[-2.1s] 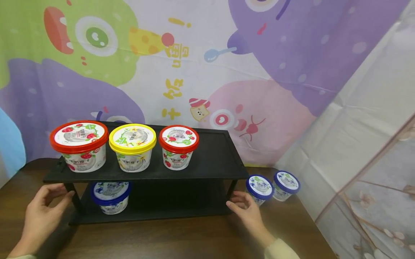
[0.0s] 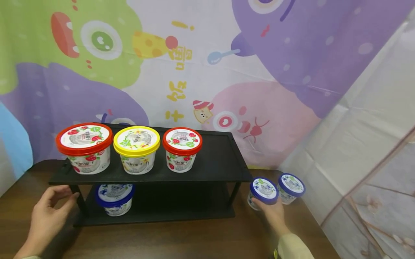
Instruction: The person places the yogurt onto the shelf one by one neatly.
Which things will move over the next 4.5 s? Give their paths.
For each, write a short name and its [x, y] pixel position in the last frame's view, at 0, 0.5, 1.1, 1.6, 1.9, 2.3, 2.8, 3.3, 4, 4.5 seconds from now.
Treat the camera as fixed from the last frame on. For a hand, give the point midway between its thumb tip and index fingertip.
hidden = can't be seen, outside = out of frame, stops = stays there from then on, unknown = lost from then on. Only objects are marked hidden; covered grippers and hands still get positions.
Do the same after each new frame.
blue-lidded yogurt cup: [263, 194] [262, 194] [263, 197] [260, 201] [257, 205] [251, 206] [244, 207] [236, 208] [226, 205] [219, 202]
right hand: [261, 192] [260, 191] [261, 194] [257, 199] [253, 202] [249, 204] [241, 205] [234, 204] [225, 202] [218, 199]

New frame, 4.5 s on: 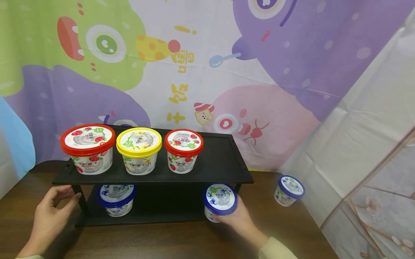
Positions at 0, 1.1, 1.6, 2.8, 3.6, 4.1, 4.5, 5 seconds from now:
blue-lidded yogurt cup: [220, 203] [194, 199] [182, 198] [163, 197] [155, 197] stops
right hand: [218, 200] [194, 195] [182, 193] [165, 189] [157, 191] [164, 195] [187, 194] [219, 194]

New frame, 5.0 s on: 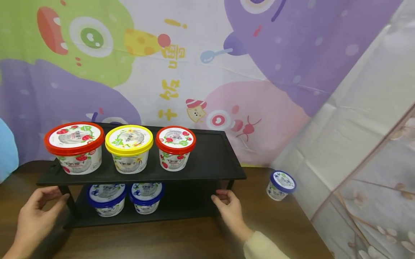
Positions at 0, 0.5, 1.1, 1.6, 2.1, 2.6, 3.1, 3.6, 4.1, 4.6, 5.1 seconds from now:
blue-lidded yogurt cup: [281, 186] [281, 186] [281, 186] [282, 186] [281, 185] [281, 189] [281, 194] [270, 197] [262, 200] [253, 203] [240, 205]
right hand: [213, 190] [264, 188] [278, 190] [277, 184] [277, 183] [276, 187] [276, 191] [268, 196] [259, 199] [249, 202] [238, 204]

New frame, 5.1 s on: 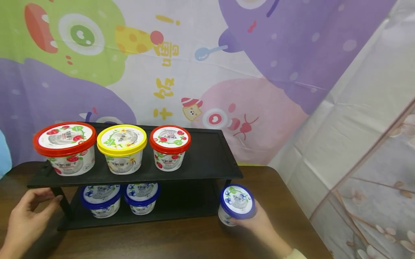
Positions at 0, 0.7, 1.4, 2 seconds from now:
blue-lidded yogurt cup: [236, 205] [223, 202] [208, 197] [195, 196]
right hand: [235, 204] [222, 200] [207, 193] [196, 191]

